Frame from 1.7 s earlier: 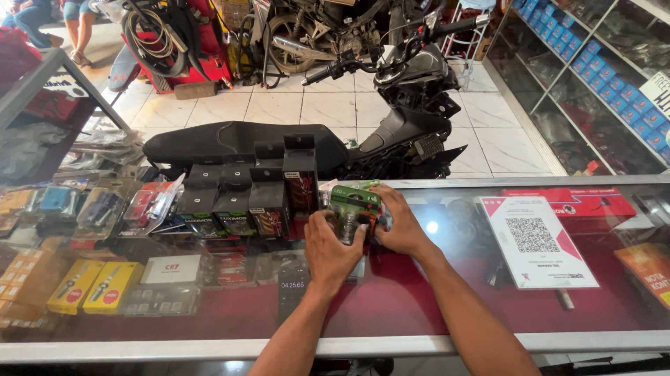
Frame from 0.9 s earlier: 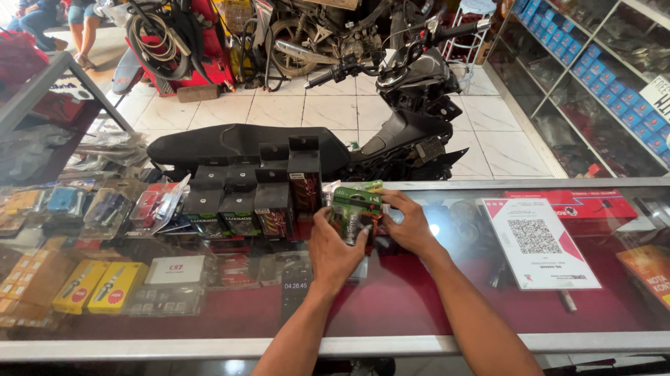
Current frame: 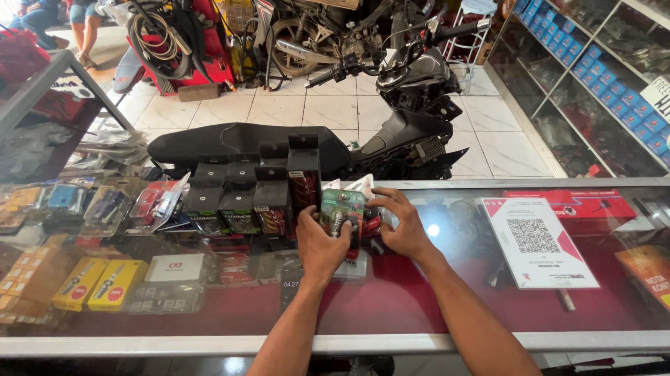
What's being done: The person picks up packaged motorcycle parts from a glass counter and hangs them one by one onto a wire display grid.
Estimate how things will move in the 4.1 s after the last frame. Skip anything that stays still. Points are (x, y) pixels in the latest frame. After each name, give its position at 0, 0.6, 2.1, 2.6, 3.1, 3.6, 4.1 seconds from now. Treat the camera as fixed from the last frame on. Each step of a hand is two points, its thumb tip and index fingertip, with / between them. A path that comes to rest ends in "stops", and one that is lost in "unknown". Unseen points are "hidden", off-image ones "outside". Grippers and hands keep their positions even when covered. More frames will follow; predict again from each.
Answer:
green bulb blister pack: (341, 217) (362, 218) hidden hidden hidden hidden hidden
left hand: (348, 225)/(312, 206) (378, 229)/(351, 199) outside unknown
right hand: (387, 225)/(370, 205) (401, 232)/(393, 204) outside unknown

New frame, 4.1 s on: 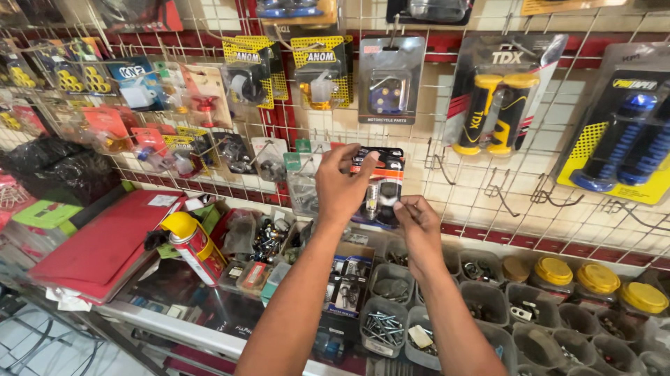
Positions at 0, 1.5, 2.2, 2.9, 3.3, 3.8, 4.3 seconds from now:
orange-striped Osram LED bulb pack: (376, 188) outside outside hidden hidden hidden hidden
left hand: (375, 155)/(358, 147) outside outside unknown
right hand: (396, 204)/(394, 202) outside outside unknown

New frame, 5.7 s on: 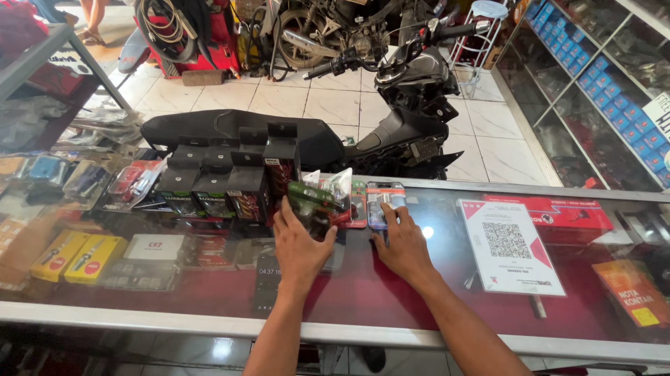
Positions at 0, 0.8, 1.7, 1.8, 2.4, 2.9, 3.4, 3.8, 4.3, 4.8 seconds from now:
green bulb blister pack: (311, 210) (319, 204) (323, 180) stops
left hand: (333, 227)/(281, 196) (337, 222)/(290, 193) (389, 265)/(373, 223) (413, 289)/(407, 248) outside outside unknown
right hand: (376, 237)/(385, 205) (377, 233)/(382, 206) (394, 275)/(404, 242) (413, 298)/(424, 266) outside outside unknown

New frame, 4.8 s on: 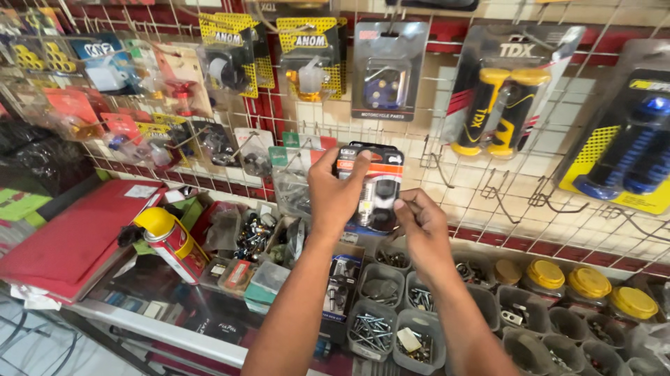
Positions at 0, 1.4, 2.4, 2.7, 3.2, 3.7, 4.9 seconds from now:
orange-striped Osram LED bulb pack: (370, 191) outside hidden hidden hidden hidden hidden
left hand: (367, 153)/(364, 156) outside unknown
right hand: (397, 203)/(390, 204) outside unknown

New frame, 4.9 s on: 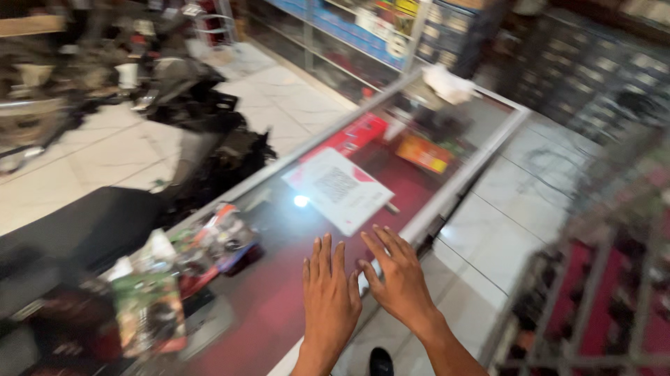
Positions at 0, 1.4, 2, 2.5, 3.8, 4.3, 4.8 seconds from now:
left hand: (354, 275)/(340, 247) outside unknown
right hand: (364, 264)/(366, 233) outside unknown

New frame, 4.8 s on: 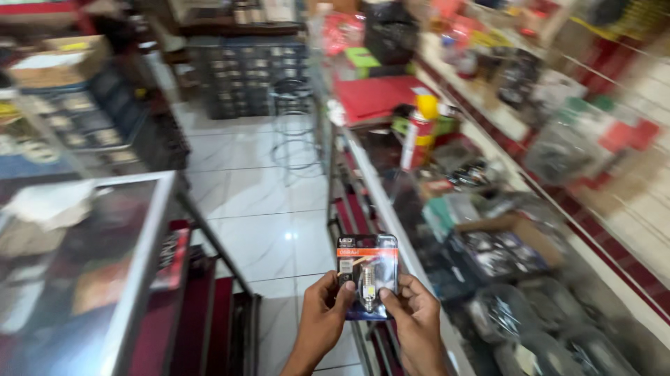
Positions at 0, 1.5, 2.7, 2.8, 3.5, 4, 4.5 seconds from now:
orange-striped Osram LED bulb pack: (367, 276) outside outside outside outside hidden hidden
left hand: (353, 283)/(358, 285) outside outside outside outside (261, 345)/(261, 341) (407, 269)/(403, 268)
right hand: (382, 290)/(382, 278) outside outside outside outside (298, 323)/(298, 313) (429, 262)/(432, 254)

